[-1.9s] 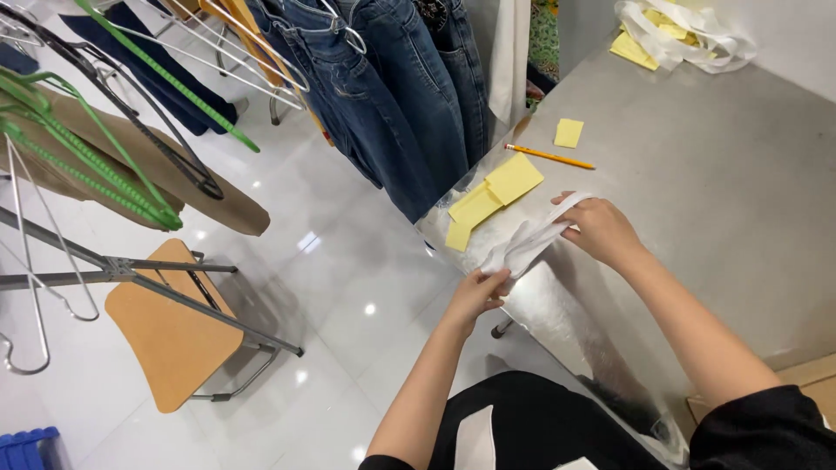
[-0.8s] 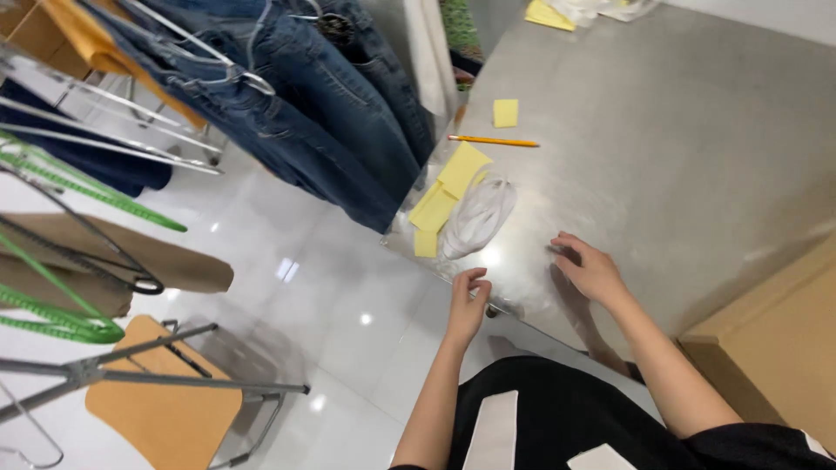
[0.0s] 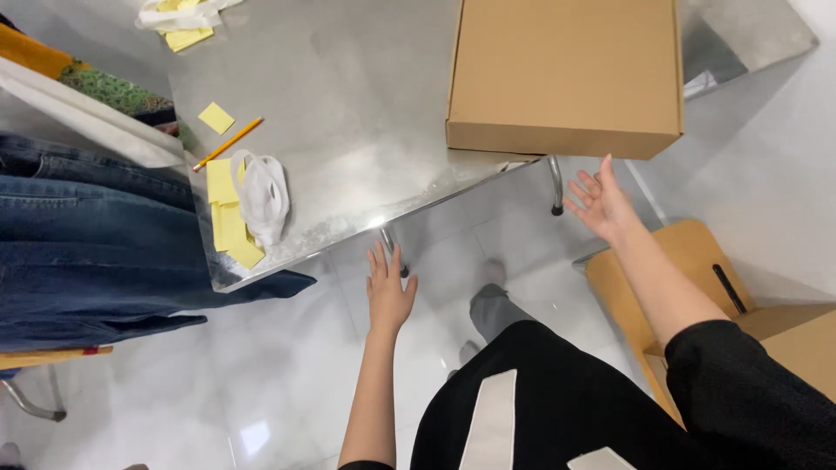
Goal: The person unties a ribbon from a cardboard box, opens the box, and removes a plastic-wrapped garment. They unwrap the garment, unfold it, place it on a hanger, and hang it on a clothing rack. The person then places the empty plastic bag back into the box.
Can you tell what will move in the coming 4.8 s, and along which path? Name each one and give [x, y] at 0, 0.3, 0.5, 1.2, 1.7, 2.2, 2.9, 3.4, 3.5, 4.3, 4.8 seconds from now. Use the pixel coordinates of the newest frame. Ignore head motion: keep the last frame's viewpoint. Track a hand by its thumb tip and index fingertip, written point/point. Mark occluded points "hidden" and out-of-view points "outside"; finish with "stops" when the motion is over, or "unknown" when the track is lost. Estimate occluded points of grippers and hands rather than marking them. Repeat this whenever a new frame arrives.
cardboard box with hinged lid: [566, 76] [561, 67] [562, 68] [599, 35] outside [534, 70] stops
clear plastic zip bag: hidden hidden hidden [555, 52] [555, 52] [555, 52] [558, 78] [574, 71] [573, 76] [614, 92] [608, 169]
tan long-sleeved top: hidden hidden hidden [552, 51] [552, 51] [552, 51] [562, 71] [579, 59] [578, 60] [602, 43] [606, 65]
left hand: [415, 277]/[396, 248] [439, 258]/[427, 231] [455, 243]/[444, 216] [466, 167]/[433, 132] [510, 12]/outside [517, 46]/[497, 20] [506, 101]/[486, 54] [507, 56]/[479, 15] [502, 38]/[476, 15] [527, 46]/[509, 42] [516, 196]/[485, 175]
right hand: [609, 151]/[597, 176] [638, 134]/[611, 166] [639, 140]/[606, 161] outside outside outside [629, 75]/[632, 9] [658, 28]/outside [664, 16]/outside [749, 31]/[731, 30] [735, 196]/[732, 182]

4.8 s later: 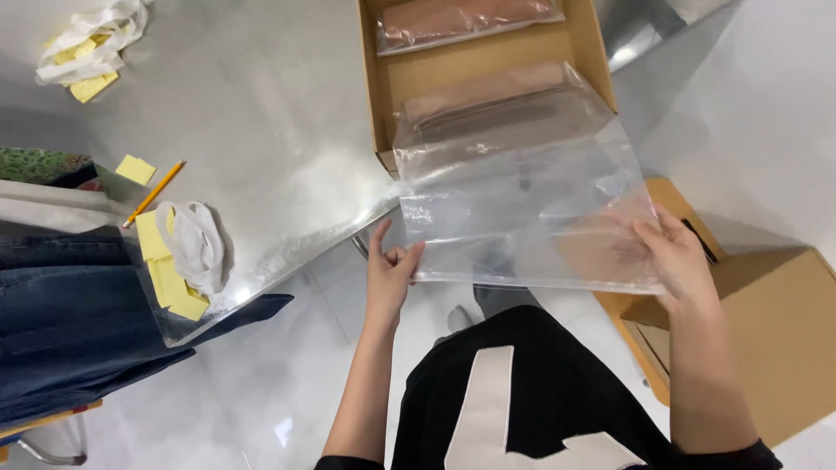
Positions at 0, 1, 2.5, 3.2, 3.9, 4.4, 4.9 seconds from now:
clear plastic zip bag: [522, 189] [533, 215] [518, 208] [542, 226] [554, 218] [600, 210] [613, 198]
tan long-sleeved top: [486, 98] [564, 195] stops
left hand: [419, 246]/[392, 221] [492, 347]/[495, 338] [443, 344]/[448, 362] [482, 311]/[480, 315] [544, 306]/[540, 293] [523, 265]/[507, 279] [514, 168]/[504, 178]
right hand: [635, 218]/[639, 196] [638, 300]/[625, 290] [584, 279]/[590, 300] [708, 281]/[704, 308] [750, 286]/[741, 320] [777, 290]/[733, 315] [582, 273]/[558, 250]

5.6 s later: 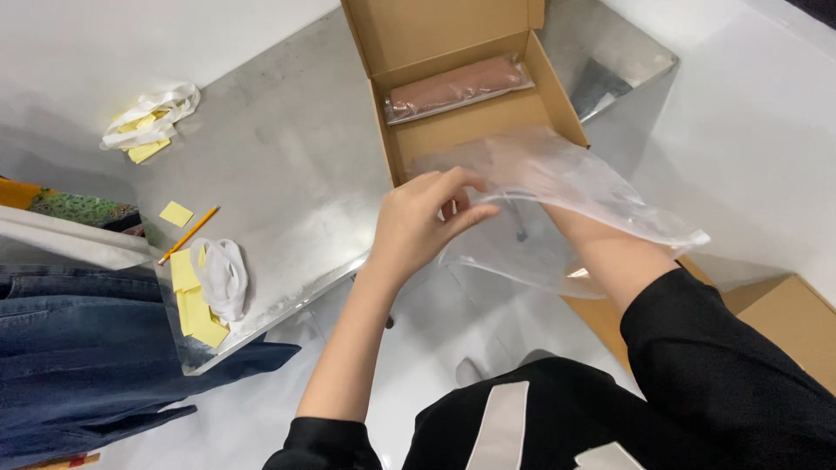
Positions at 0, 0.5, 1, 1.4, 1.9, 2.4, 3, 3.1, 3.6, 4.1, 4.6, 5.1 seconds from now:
clear plastic zip bag: [549, 215] [559, 220] [572, 153] [572, 110] [543, 100] [437, 75] [444, 66] [441, 66] [440, 96] stops
tan long-sleeved top: [490, 159] [474, 139] [455, 85] [462, 37] [472, 38] [542, 16] [599, 27] [601, 23] outside outside [516, 148] [507, 259]
left hand: [494, 209]/[479, 191] [424, 110]/[426, 109] [436, 40]/[435, 35] [457, 4]/[453, 7] [397, 35]/[393, 35] [332, 71]/[326, 79] [340, 71]/[335, 77] [343, 75]/[337, 78] [360, 66]/[328, 45] [509, 34]/[504, 16] [480, 142]/[463, 118] [541, 257]/[500, 237]
right hand: [474, 163]/[476, 147] [512, 164]/[496, 118] [475, 59]/[475, 48] [475, 9]/[460, 12] outside [588, 0]/outside [611, 59]/[627, 57] [611, 61]/[626, 55] [601, 16]/[618, 3] [564, 59]/[580, 41] [536, 208]/[558, 183] [564, 272]/[553, 260]

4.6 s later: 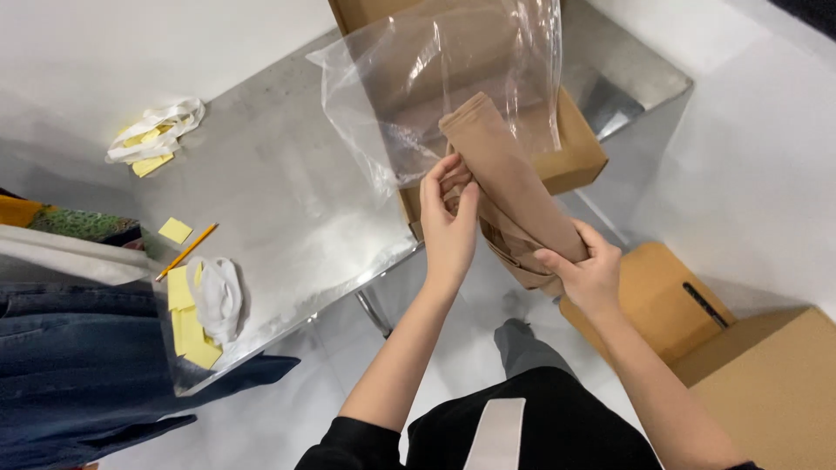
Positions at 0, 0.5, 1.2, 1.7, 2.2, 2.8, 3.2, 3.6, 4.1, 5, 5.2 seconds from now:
tan long-sleeved top: [512, 189] [500, 304] [563, 351] [553, 366] [516, 385] [528, 363] [517, 378] [528, 375] [528, 386] [464, 400] [433, 393]
left hand: [472, 186]/[456, 159] [535, 311]/[495, 279] [542, 335]/[544, 314] [545, 355]/[539, 337] [531, 367]/[510, 345] [516, 360]/[487, 329] [532, 370]/[514, 345] [527, 364]/[536, 359] [544, 379]/[532, 351] [431, 337]/[436, 342] [419, 352]/[420, 361]
right hand: [534, 250]/[558, 222] [561, 324]/[551, 306] [554, 332]/[568, 303] [565, 323]/[548, 306] [518, 360]/[521, 333] [538, 350]/[523, 333] [544, 349]/[499, 349] [569, 344]/[507, 349] [565, 338]/[506, 342] [468, 426]/[469, 342] [452, 385]/[444, 353]

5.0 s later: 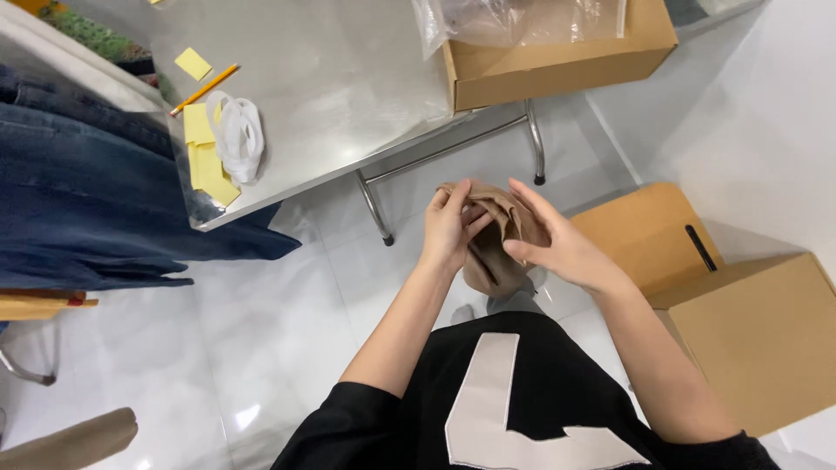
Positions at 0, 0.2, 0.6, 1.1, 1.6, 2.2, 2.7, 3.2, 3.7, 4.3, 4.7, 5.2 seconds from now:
tan long-sleeved top: [494, 238] [460, 236] [380, 243] [311, 301] [206, 316] [88, 379] [89, 417] [63, 417] outside [100, 430] [136, 339] [151, 265]
silver wire hanger: hidden hidden outside outside outside outside outside outside outside outside [29, 184] [111, 224]
left hand: [470, 178]/[472, 189] [454, 193]/[451, 207] [374, 228]/[358, 212] [261, 274]/[277, 281] [157, 329]/[181, 333] outside outside outside outside [13, 442]/[41, 430] [81, 287]/[90, 291] [80, 247]/[99, 254]
right hand: [499, 251]/[510, 183] [481, 229]/[477, 201] [396, 217]/[378, 210] [273, 255]/[229, 253] [170, 315]/[154, 319] [52, 255]/[51, 272] [4, 283]/outside outside outside outside [117, 167]/[98, 180] [201, 202]/[192, 218]

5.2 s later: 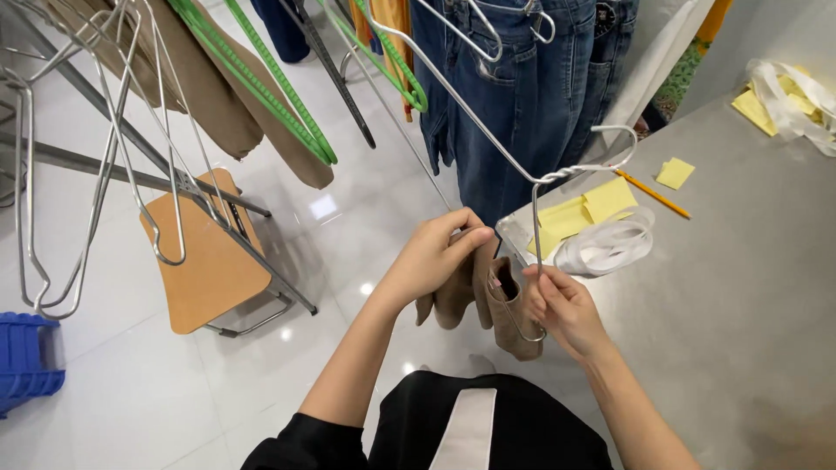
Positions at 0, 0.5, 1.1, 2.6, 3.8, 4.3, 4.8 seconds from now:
tan long-sleeved top: [481, 294] [417, 336] [335, 358] [350, 307] [313, 289] [327, 282] [346, 280]
silver wire hanger: [496, 176] [465, 206] [430, 240] [414, 172] [589, 46] [455, 18] [374, 0]
left hand: [487, 234]/[482, 242] [449, 288]/[440, 294] [336, 308]/[339, 306] [246, 291]/[260, 297] [321, 211]/[327, 218] [286, 207]/[289, 208] [294, 221]/[306, 225]
right hand: [544, 276]/[523, 266] [515, 180]/[494, 205] [353, 202]/[381, 231] [482, 124]/[435, 162] outside outside outside

